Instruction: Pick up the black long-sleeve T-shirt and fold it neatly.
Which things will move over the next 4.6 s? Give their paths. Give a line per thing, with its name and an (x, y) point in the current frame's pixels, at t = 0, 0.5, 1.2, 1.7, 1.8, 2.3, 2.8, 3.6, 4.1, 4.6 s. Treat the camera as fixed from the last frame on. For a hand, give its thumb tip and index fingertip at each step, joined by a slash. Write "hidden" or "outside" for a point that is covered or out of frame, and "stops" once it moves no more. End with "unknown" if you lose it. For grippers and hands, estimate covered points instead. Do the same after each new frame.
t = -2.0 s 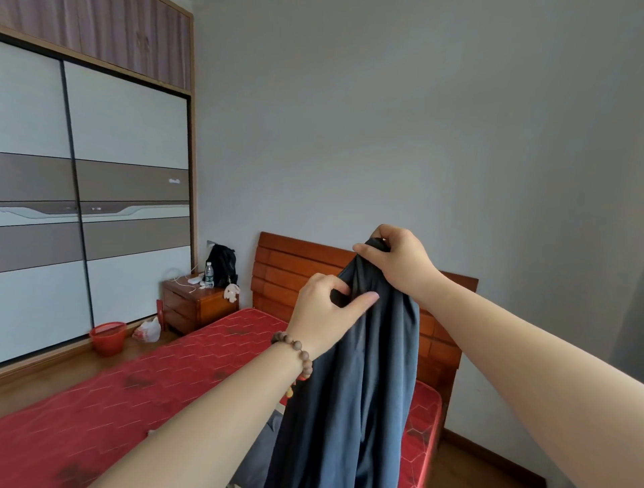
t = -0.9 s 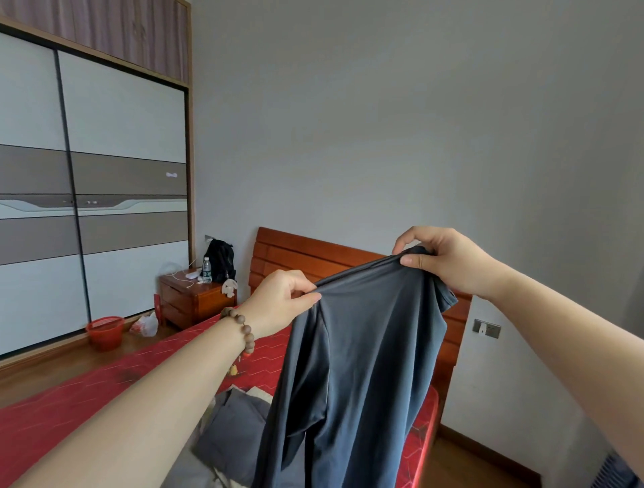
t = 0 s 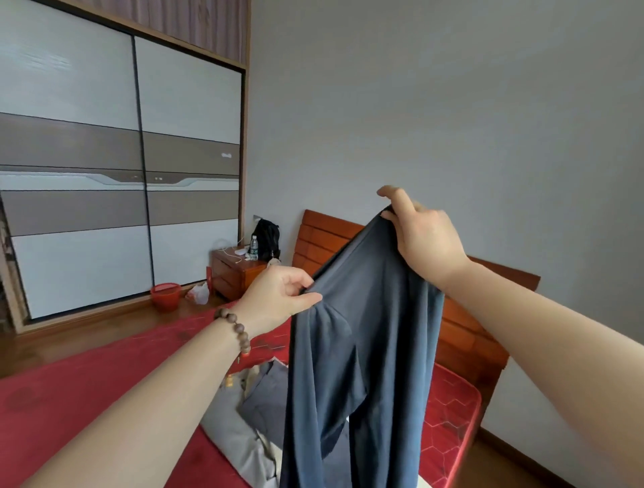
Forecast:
black long-sleeve T-shirt: (372, 352) (334, 370) (327, 360) (277, 384) (261, 395) (221, 419) (139, 414) (108, 431) outside outside
left hand: (320, 296)/(312, 296) (299, 340)/(294, 344) (210, 356)/(210, 353) (99, 377)/(103, 396) (93, 406)/(80, 442) outside outside outside outside outside
right hand: (394, 212)/(384, 193) (344, 218)/(350, 215) (363, 215)/(369, 214) (321, 237)/(323, 236) (313, 242)/(314, 242) (256, 259)/(255, 256) (170, 278)/(172, 279) (186, 385)/(181, 388) outside outside

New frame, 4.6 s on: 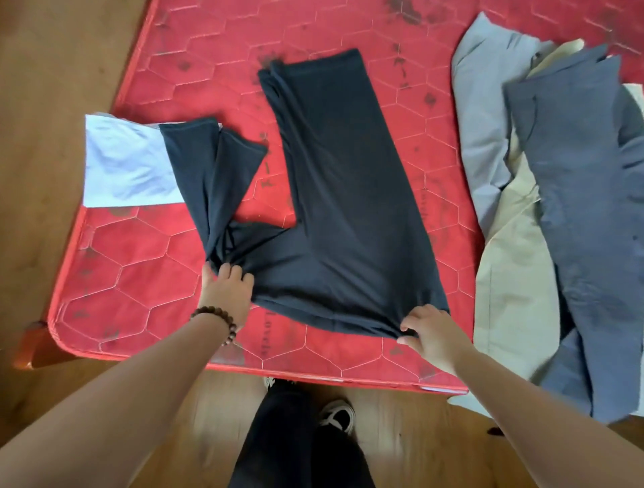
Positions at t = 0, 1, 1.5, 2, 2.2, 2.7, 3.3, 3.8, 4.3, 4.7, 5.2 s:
black long-sleeve T-shirt: (337, 221) (344, 214) (351, 217) (355, 222) (347, 224) (342, 195) (339, 179) (339, 174) (340, 173) (335, 167) (337, 173)
left hand: (242, 302)/(244, 284) (323, 330)/(342, 322) (331, 327)/(351, 319) (356, 310)/(357, 304) (358, 283)/(354, 253) (341, 198)/(324, 170) (287, 121)/(280, 116) (267, 97)/(265, 99) (263, 81)/(263, 86) (255, 83)/(254, 87) (263, 90)/(261, 98)
right hand: (396, 338)/(400, 327) (422, 313)/(437, 302) (432, 317)/(438, 316) (424, 306)/(430, 295) (384, 284)/(385, 259) (347, 203)/(347, 184) (328, 113)/(324, 95) (338, 82)/(334, 69) (343, 70)/(350, 65) (322, 79)/(322, 74) (326, 95)/(328, 76)

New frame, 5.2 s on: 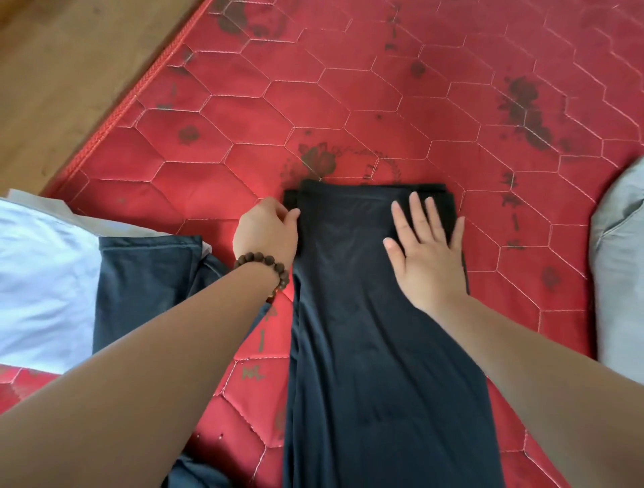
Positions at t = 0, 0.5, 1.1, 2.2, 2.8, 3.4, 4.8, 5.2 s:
black long-sleeve T-shirt: (377, 382) (366, 425) (370, 456) (379, 393) (381, 450) outside outside outside
left hand: (293, 204)/(286, 217) (299, 269)/(289, 283) (339, 351)/(338, 320) (354, 243)/(338, 201) (383, 408)/(373, 354) outside (78, 305)/(101, 307) outside
right hand: (389, 238)/(399, 204) (333, 332)/(346, 289) (362, 380)/(370, 335) (431, 228)/(448, 200) (399, 399)/(410, 353) outside (191, 359)/(201, 352) (162, 465)/(201, 421)

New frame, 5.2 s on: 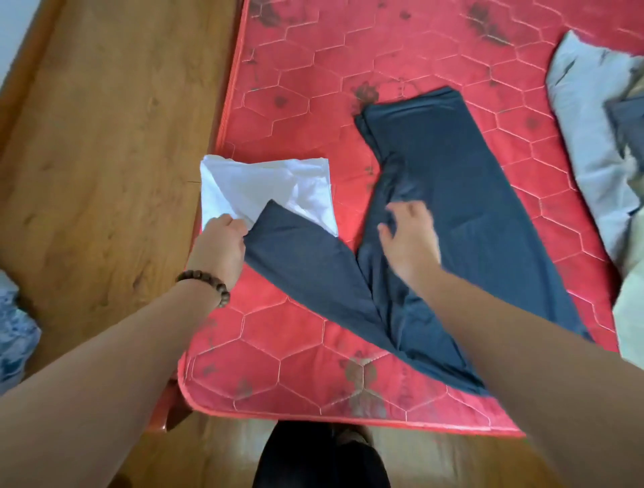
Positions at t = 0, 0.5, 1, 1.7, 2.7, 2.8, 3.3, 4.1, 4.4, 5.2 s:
black long-sleeve T-shirt: (453, 252) (452, 276) (435, 277) (424, 270) (385, 262) (390, 262) (402, 258) (457, 256) (469, 250) (450, 270)
left hand: (230, 236)/(238, 235) (220, 333)/(206, 329) (215, 304)/(213, 295) (234, 312)/(234, 279) (197, 288)/(206, 272) (199, 281)/(205, 267) (223, 295)/(231, 276) (348, 284)/(350, 255) (368, 243)/(357, 222) (255, 265)/(260, 279)
right hand: (383, 225)/(388, 208) (326, 347)/(327, 310) (334, 330)/(338, 329) (295, 334)/(305, 300) (238, 269)/(239, 251) (248, 284)/(248, 263) (252, 299)/(258, 271) (399, 245)/(423, 233) (366, 243)/(371, 219) (287, 330)/(270, 292)

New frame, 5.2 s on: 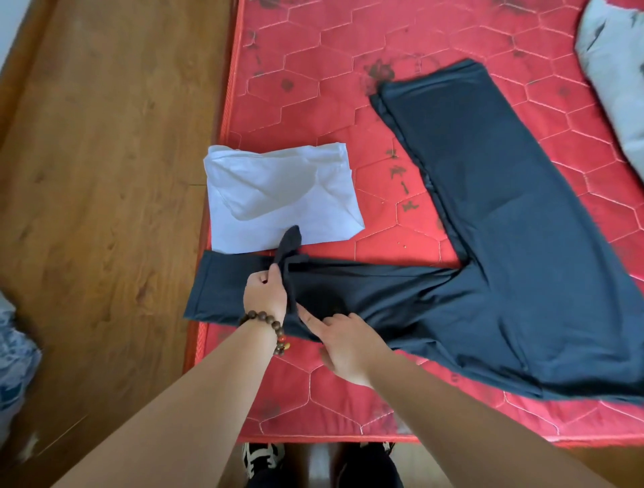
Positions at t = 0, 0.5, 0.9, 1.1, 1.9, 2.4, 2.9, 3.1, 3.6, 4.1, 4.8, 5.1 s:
black long-sleeve T-shirt: (508, 257) (505, 260) (494, 255) (493, 257) (497, 255) (489, 252) (459, 254) (471, 253) (535, 229) (570, 236) (527, 237) (527, 240)
left hand: (275, 266)/(281, 281) (235, 269)/(247, 283) (231, 262)/(230, 269) (207, 279)/(209, 286) (205, 253)/(199, 255) (218, 261)/(194, 262) (204, 255)/(190, 268) (224, 230)/(214, 242) (466, 339)/(411, 253) (482, 337)/(500, 275) (580, 310)/(539, 285) (512, 263)/(502, 238)
right hand: (317, 339)/(294, 295) (338, 332)/(336, 294) (322, 343)/(328, 301) (320, 343)/(327, 302) (356, 328)/(369, 290) (301, 318)/(313, 281) (200, 316)/(224, 268) (219, 279)/(226, 233) (578, 160)/(537, 145) outside (637, 170)/(618, 175) (630, 169)/(631, 164)

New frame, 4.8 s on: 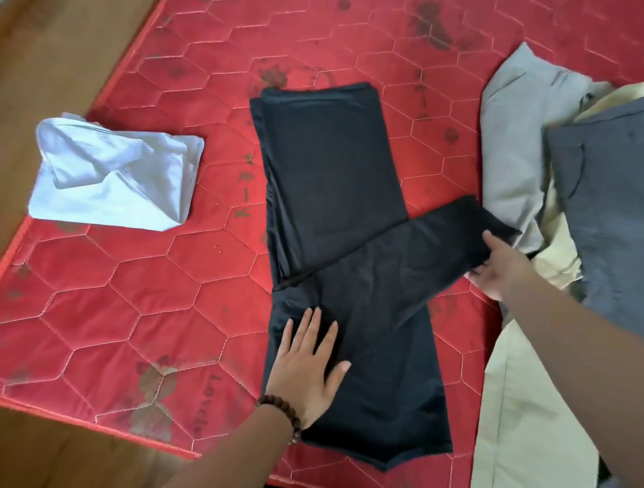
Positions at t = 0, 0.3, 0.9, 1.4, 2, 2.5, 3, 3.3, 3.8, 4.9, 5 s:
black long-sleeve T-shirt: (347, 272) (346, 275) (349, 277) (346, 270) (350, 269) (337, 269) stops
left hand: (343, 355)/(333, 322) (305, 292)/(308, 265) (327, 304)/(319, 282) (335, 382)/(372, 341) (311, 265)/(340, 279) (297, 329)/(304, 323) (291, 317)/(306, 318) (287, 317)/(306, 316) (287, 315)/(306, 314) (294, 319)/(305, 308) (296, 321)/(306, 307)
right hand: (478, 230)/(471, 232) (477, 227)/(480, 222) (484, 225)/(484, 227) (505, 211)/(501, 207) (387, 259)/(375, 247) (342, 324)/(336, 289) (356, 318)/(365, 274) (365, 344)/(373, 287) (402, 324)/(387, 286) (413, 304)/(390, 263) (424, 304)/(398, 263)

